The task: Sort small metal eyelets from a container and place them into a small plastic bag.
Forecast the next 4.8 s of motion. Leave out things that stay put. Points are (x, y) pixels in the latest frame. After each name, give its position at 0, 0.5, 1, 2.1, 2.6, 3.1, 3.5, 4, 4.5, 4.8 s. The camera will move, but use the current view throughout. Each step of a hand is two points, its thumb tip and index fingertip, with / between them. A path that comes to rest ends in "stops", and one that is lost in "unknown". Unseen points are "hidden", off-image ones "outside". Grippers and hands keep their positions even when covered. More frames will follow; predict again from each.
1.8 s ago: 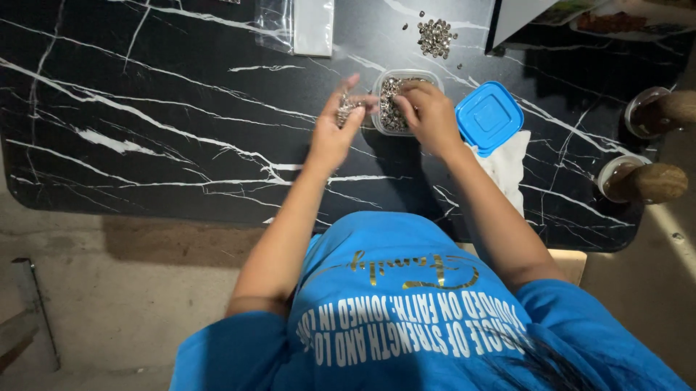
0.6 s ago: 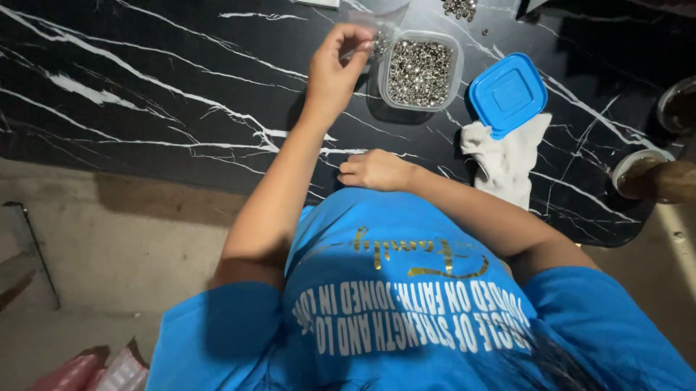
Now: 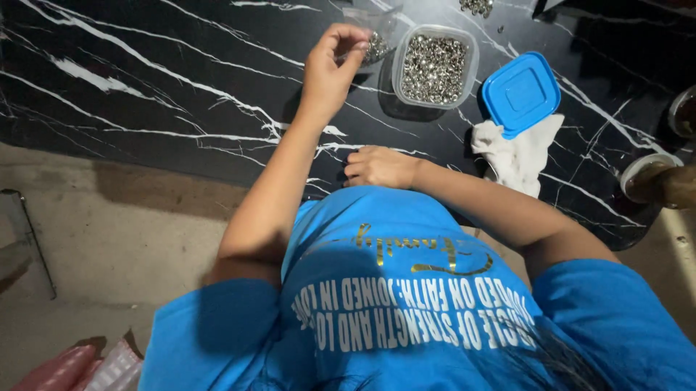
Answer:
small clear plastic bag full of eyelets: (373, 45) (375, 45) (381, 44) (431, 49) (437, 44) (421, 39) (396, 32) outside outside outside
left hand: (364, 46)/(363, 40) (365, 46)/(363, 40) (371, 45)/(368, 42) (413, 19)/outside (432, 64)/(438, 18) (416, 47)/(409, 28) (390, 42)/(389, 23) (347, 22)/(348, 15) outside outside
right hand: (362, 191)/(347, 185) (371, 201)/(362, 193) (445, 100)/(441, 100) (457, 16)/outside (440, 65)/(446, 42) (433, 50)/(435, 25) (414, 27)/(417, 10) (358, 2)/outside outside outside

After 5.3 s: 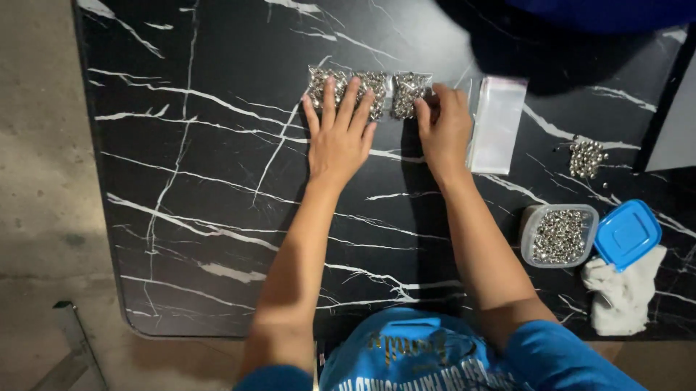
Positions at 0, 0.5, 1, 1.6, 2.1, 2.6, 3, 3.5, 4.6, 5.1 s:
small clear plastic bag full of eyelets: (410, 95) (408, 87) (421, 92) (383, 103) stops
small clear plastic bag: hidden hidden hidden hidden hidden hidden (430, 81) (426, 79) (439, 177) (463, 190)
left hand: (373, 125)/(371, 91) (372, 128)/(377, 97) (371, 124)/(370, 92) (423, 128)/(422, 115) (452, 118)/(449, 109) (455, 105)/(451, 101) (459, 122)/(463, 99) (446, 99)/(441, 93) (423, 188)/(419, 172) (474, 218)/(448, 180)
right hand: (421, 102)/(437, 83) (399, 121)/(403, 95) (399, 126)/(403, 98) (453, 150)/(469, 127) (450, 152)/(468, 130) (453, 151)/(467, 131) (458, 150)/(470, 132) (457, 148)/(466, 132) (455, 184)/(453, 180) (462, 194)/(474, 193)

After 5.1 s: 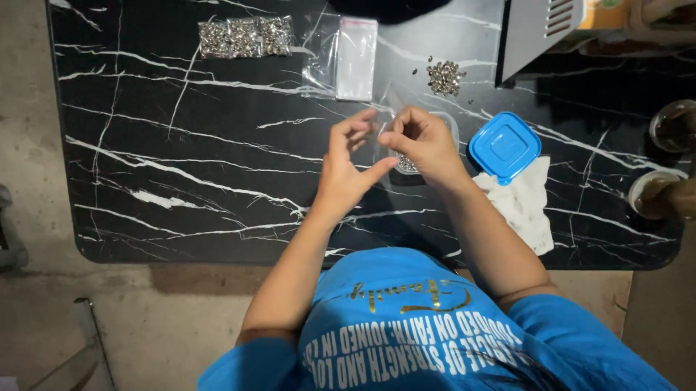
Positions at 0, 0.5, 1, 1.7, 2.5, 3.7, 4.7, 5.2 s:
small clear plastic bag: (384, 136) (375, 146) (381, 169) (370, 152) (371, 157) (352, 138) (358, 136) (358, 136)
left hand: (393, 161)/(364, 123) (367, 138)/(368, 113) (376, 150)/(382, 132) (376, 150)/(367, 110) (378, 159)/(384, 137) (368, 156)/(360, 124) (374, 155)/(368, 123) (372, 155)/(367, 122)
right hand: (384, 140)/(395, 139) (392, 125)/(388, 121) (405, 115)/(399, 117) (388, 146)/(384, 134) (391, 155)/(395, 158) (407, 143)/(409, 128) (423, 114)/(419, 118) (418, 122)/(416, 118)

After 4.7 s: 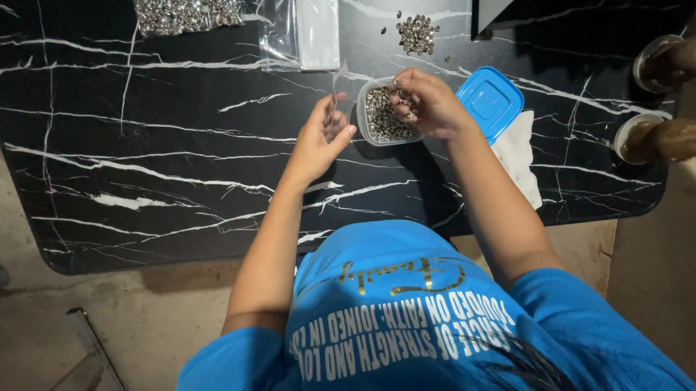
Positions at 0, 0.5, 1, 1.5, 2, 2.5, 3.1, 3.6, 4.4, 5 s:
small clear plastic bag: (335, 111) (335, 110) (341, 115) (346, 115) (342, 114) (343, 115) (349, 115) (350, 116) (348, 114) (340, 114)
right hand: (403, 80)/(398, 85) (398, 90)/(396, 86) (395, 86)/(388, 85) (375, 87)/(366, 87) (402, 76)/(388, 75) (399, 78)/(386, 74) (389, 86)/(377, 80) (386, 84)/(377, 88) (389, 87)/(380, 85) (416, 60)/(391, 72)

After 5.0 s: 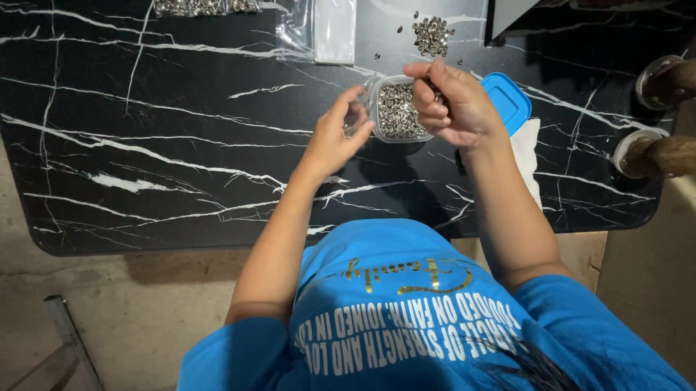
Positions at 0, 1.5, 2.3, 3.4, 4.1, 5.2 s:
left hand: (373, 126)/(362, 89) (383, 129)/(380, 90) (365, 129)/(353, 93) (367, 125)/(354, 86) (370, 121)/(356, 83) (373, 127)/(364, 84)
right hand: (441, 62)/(415, 73) (434, 83)/(424, 86) (383, 65)/(392, 55) (371, 89)/(376, 84) (429, 76)/(412, 56) (397, 85)/(387, 76)

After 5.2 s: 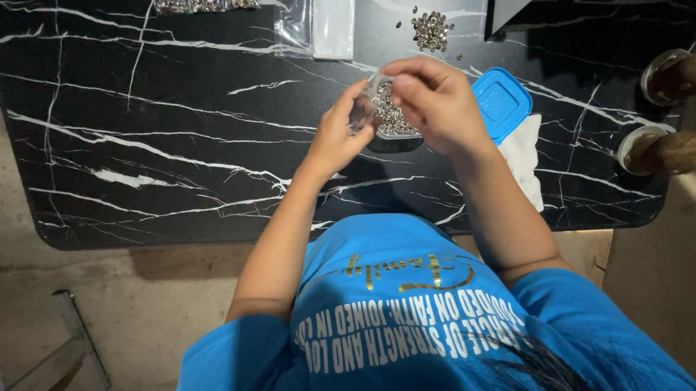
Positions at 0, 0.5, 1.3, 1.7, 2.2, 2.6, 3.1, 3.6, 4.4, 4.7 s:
left hand: (375, 124)/(365, 80) (379, 121)/(367, 82) (381, 125)/(372, 84) (381, 124)/(372, 84) (381, 128)/(377, 86) stops
right hand: (398, 81)/(388, 71) (430, 66)/(406, 68) (442, 64)/(412, 63) (434, 74)/(418, 72) (419, 71)/(410, 80) (428, 67)/(404, 70) (425, 81)/(414, 79) (409, 89)/(400, 82) (417, 87)/(409, 79) (398, 101)/(400, 92)

